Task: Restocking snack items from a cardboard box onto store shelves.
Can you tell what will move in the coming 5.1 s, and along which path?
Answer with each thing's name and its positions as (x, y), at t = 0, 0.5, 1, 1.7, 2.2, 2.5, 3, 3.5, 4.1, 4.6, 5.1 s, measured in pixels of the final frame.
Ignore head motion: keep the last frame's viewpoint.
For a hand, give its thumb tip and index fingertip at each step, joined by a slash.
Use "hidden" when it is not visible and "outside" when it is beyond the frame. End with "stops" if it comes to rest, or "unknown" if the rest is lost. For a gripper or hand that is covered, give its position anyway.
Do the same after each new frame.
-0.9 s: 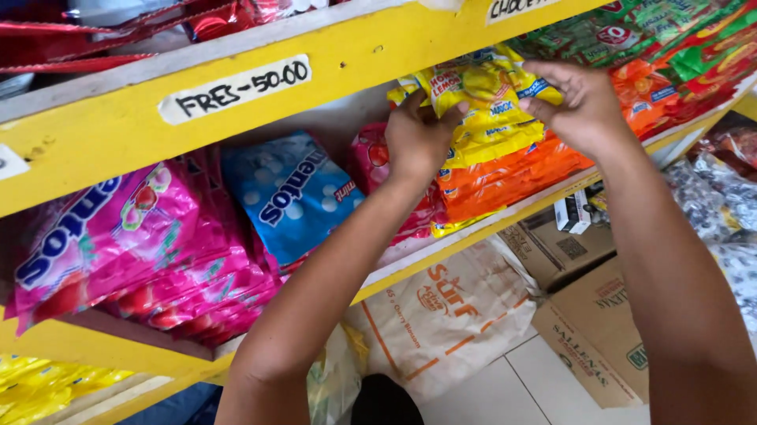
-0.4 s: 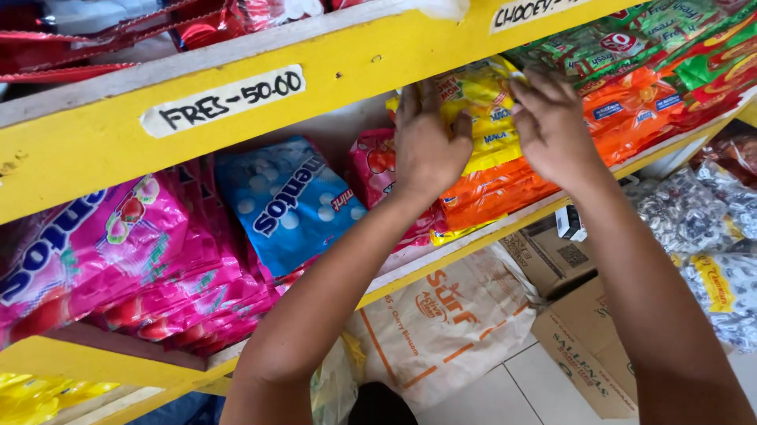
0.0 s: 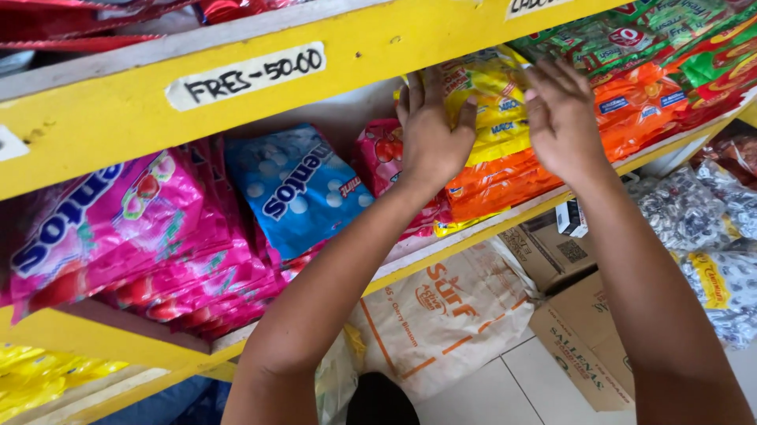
yellow Maxx candy bag: (488, 104) (503, 147) stops
yellow Maxx candy bag: hidden hidden hidden outside outside outside outside outside outside outside (333, 324)
left hand: (472, 102)/(427, 58) (412, 244)/(403, 194) outside outside outside outside outside outside outside outside (309, 396)/(298, 366)
right hand: (533, 96)/(529, 72) (463, 180)/(462, 154) outside outside outside outside outside outside outside outside (383, 372)/(377, 344)

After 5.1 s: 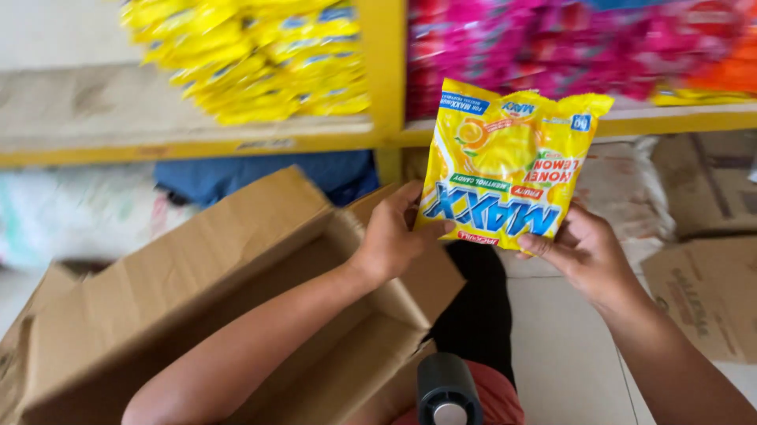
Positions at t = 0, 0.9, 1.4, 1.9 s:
yellow Maxx candy bag: (506, 169) outside outside outside
left hand: (454, 230)/(449, 203) outside outside outside
right hand: (527, 238)/(527, 213) outside outside outside

